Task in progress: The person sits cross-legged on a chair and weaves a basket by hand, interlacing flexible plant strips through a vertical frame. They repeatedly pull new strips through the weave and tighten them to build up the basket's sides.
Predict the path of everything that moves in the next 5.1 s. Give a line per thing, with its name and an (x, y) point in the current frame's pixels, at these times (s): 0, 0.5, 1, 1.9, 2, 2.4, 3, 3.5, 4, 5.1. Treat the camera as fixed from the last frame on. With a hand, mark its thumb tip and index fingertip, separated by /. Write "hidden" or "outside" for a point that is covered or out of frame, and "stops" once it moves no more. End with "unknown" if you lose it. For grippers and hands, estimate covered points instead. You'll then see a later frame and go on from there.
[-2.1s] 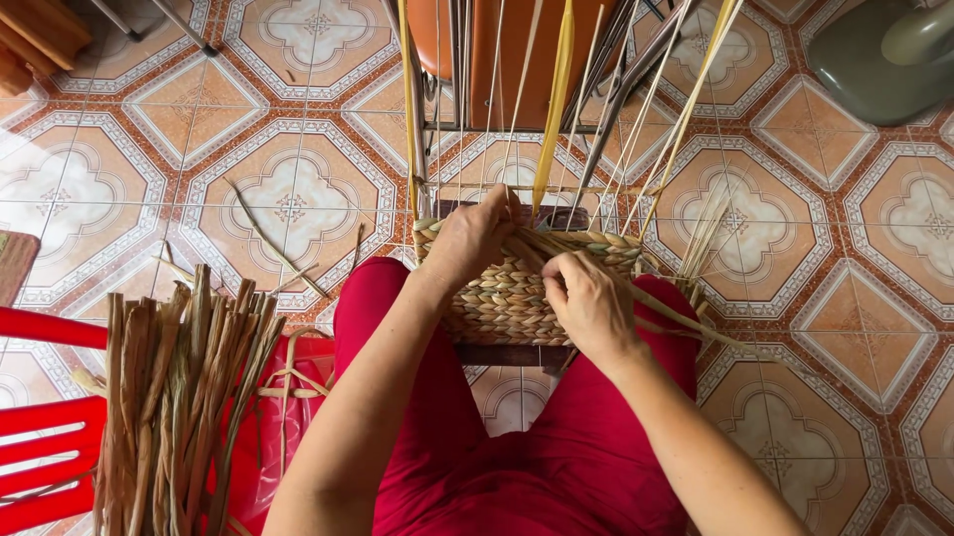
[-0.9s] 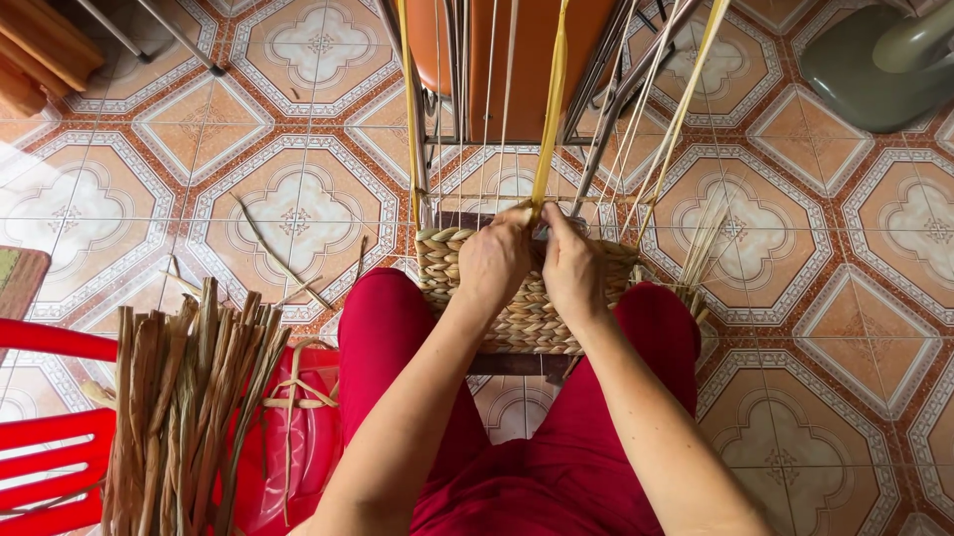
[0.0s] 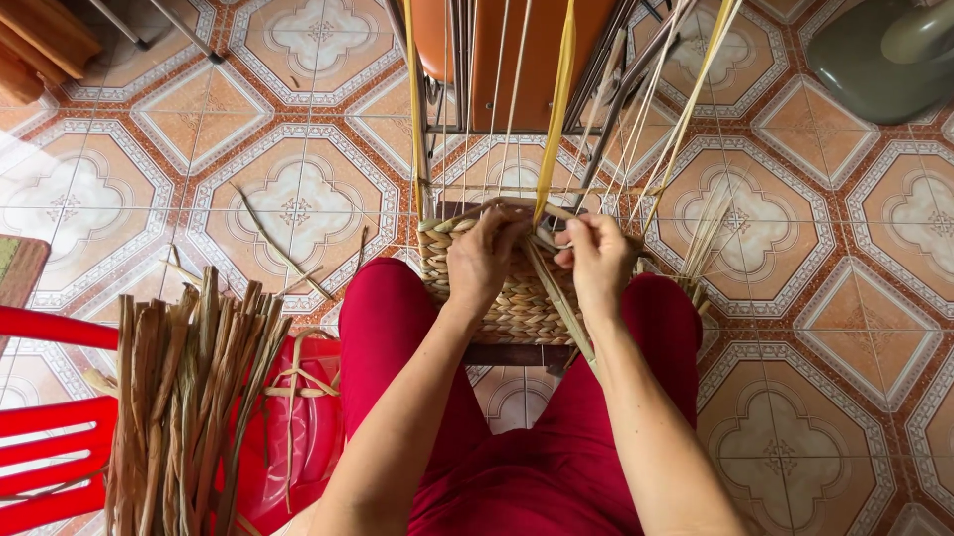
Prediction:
greenish dried plant strip: (563, 305) (569, 317) (556, 281) (632, 239) (635, 201) (688, 230) (582, 253) (647, 276) (576, 262) (621, 298)
short tan plant strip: (558, 214) (578, 239) (662, 289) (610, 322) (605, 326) (585, 339) (595, 343) (594, 386) (660, 200) (607, 243)
left hand: (522, 226)/(518, 219) (512, 232)/(510, 214) (531, 248)/(553, 232) (539, 233)/(539, 210) (534, 233)/(532, 215) (535, 242)/(535, 232) (559, 240)/(558, 239) (550, 223)/(547, 222) (559, 235)/(550, 230) (572, 235)/(565, 222)
right hand: (575, 224)/(572, 223) (646, 238)/(630, 237) (550, 297)/(585, 253) (586, 240)/(580, 242) (583, 225)/(581, 222) (586, 220)/(582, 218) (573, 261)/(586, 235) (568, 294)/(587, 281) (589, 240)/(587, 230) (623, 254)/(642, 254)

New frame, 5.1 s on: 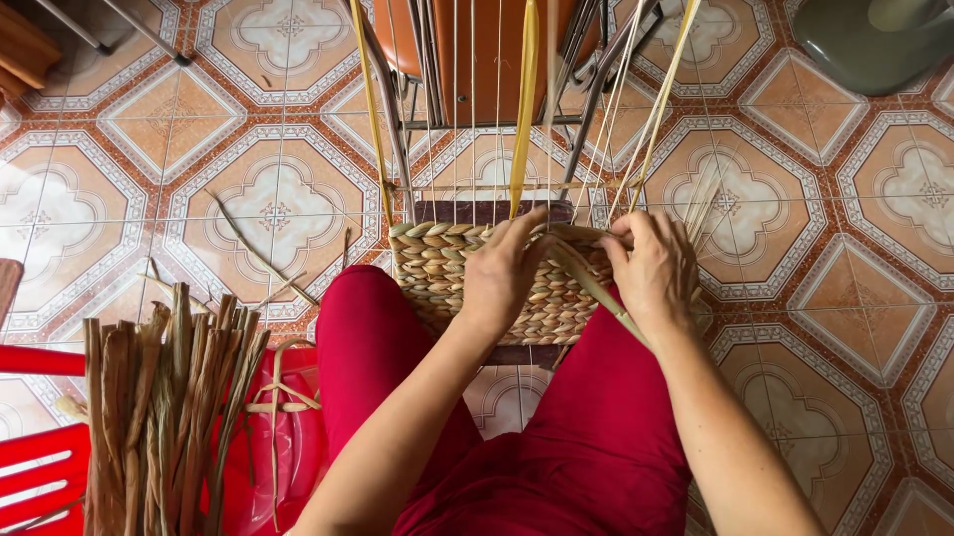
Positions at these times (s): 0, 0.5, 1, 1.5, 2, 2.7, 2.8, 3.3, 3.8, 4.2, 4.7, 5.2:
greenish dried plant strip: (596, 290) (646, 243) (695, 195) (638, 215) (588, 233) (590, 257) (588, 260) (607, 311) (627, 351) (627, 341) (747, 283) hidden
short tan plant strip: (581, 234) (581, 250) (580, 266) (583, 322) (604, 328) (613, 207) (609, 203) (620, 186) (613, 235) (609, 231) (620, 244) hidden
left hand: (543, 228)/(535, 214) (568, 241)/(562, 225) (554, 224)/(551, 215) (581, 225)/(576, 223) (564, 242)/(555, 225) (569, 223)/(562, 224) (565, 224)/(563, 222) (574, 219)/(570, 216) (593, 227)/(590, 228) (574, 232)/(567, 222) (608, 251)/(597, 241) (583, 233)/(584, 230)
right hand: (600, 243)/(619, 242) (585, 245)/(591, 234) (584, 219)/(583, 216) (589, 247)/(600, 223) (592, 245)/(609, 246) (605, 232)/(606, 223) (603, 234)/(602, 221) (632, 232)/(624, 228) (630, 244)/(633, 239) (629, 245)/(641, 242) (628, 257)/(623, 238) (614, 233)/(613, 239)

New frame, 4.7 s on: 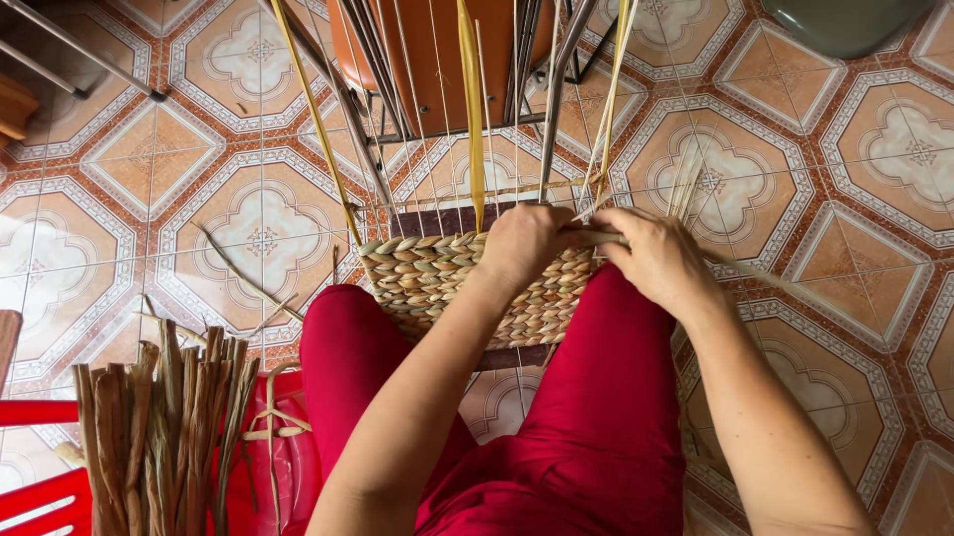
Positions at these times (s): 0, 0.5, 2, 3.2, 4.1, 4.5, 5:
greenish dried plant strip: (723, 262) hidden (649, 299) (631, 237) (589, 204) (601, 243) hidden
short tan plant strip: (593, 235) hidden hidden (588, 259) hidden hidden hidden
left hand: (581, 244)/(570, 234) (556, 228)/(557, 225) (570, 210)/(557, 207) (574, 222)/(566, 217) (582, 215)/(571, 221) (569, 225)/(569, 214) (591, 232)/(585, 220)
right hand: (602, 247)/(596, 229) (588, 224)/(588, 230) (638, 233)/(618, 230) (604, 271)/(615, 261) (601, 207)/(593, 196) (630, 201)/(625, 201) (601, 243)/(603, 220)

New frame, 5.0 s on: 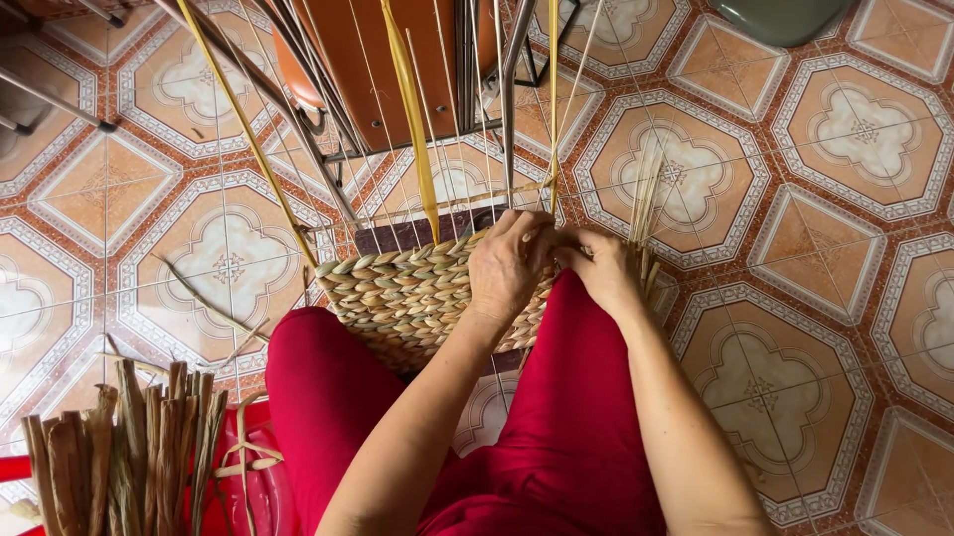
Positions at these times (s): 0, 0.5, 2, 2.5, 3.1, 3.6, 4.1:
greenish dried plant strip: hidden hidden (551, 207) (531, 261) (510, 347) (518, 335) (525, 335)
left hand: (553, 233)/(546, 222) (538, 229)/(550, 201) (541, 239)/(538, 239) (517, 304)/(526, 314) (531, 231)/(523, 210) (514, 232)/(506, 223) (448, 273)/(444, 259)
right hand: (566, 242)/(567, 219) (558, 212)/(556, 210) (555, 227)/(552, 217) (565, 234)/(562, 215) (549, 221)/(546, 215) (540, 224)/(532, 216) (544, 212)/(557, 202)

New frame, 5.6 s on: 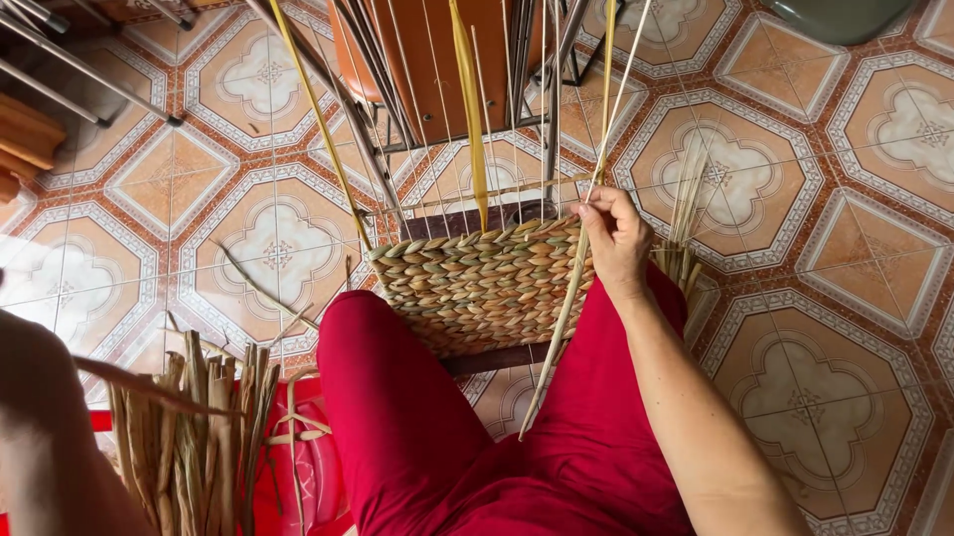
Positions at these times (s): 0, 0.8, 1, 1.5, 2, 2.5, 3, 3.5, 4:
greenish dried plant strip: (560, 328) (563, 328) (563, 329) (566, 334) (568, 327) (553, 216) (524, 175) (528, 226) hidden
long tapered tan plant strip: hidden (407, 302) (407, 301) (393, 306) (411, 339) (337, 390) (482, 336) (513, 350) hidden
right hand: (585, 202)/(587, 198) (597, 217)/(599, 210) (597, 217)/(598, 210) (599, 222)/(600, 214) (591, 221)/(592, 216) (581, 202)/(573, 197) (566, 203)/(565, 198) (561, 214)/(551, 210) (574, 202)/(568, 198)

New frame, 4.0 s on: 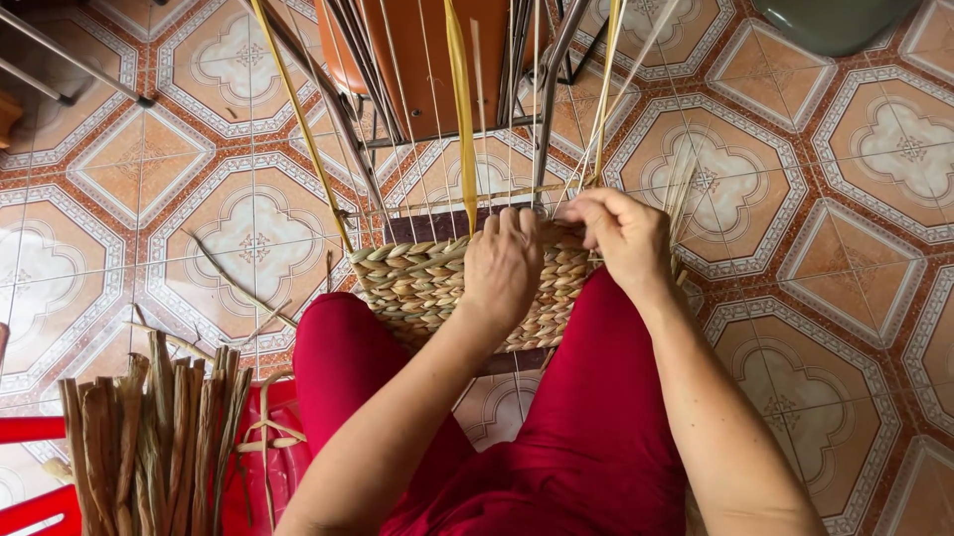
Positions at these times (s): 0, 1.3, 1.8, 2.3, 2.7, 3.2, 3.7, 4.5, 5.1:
greenish dried plant strip: hidden hidden (498, 300) (490, 235) (483, 179) hidden hidden hidden hidden
long tapered tan plant strip: hidden (523, 374) (396, 269) (365, 269) (338, 236) (599, 364) (508, 249) (318, 138) (365, 323)
left hand: (521, 242)/(520, 228) (528, 231)/(533, 230) (476, 249)/(467, 238) (491, 245)/(482, 240) (523, 240)/(509, 232) (512, 251)/(505, 229) (483, 255)/(459, 224) (486, 238)/(483, 216) (496, 258)/(497, 226)
right hand: (572, 212)/(565, 208) (546, 205)/(535, 206) (541, 207)/(540, 204) (556, 212)/(546, 209) (522, 211)/(521, 210) (516, 218)/(509, 215) (518, 208)/(522, 206) (509, 213)/(512, 214) (508, 210)/(499, 220)

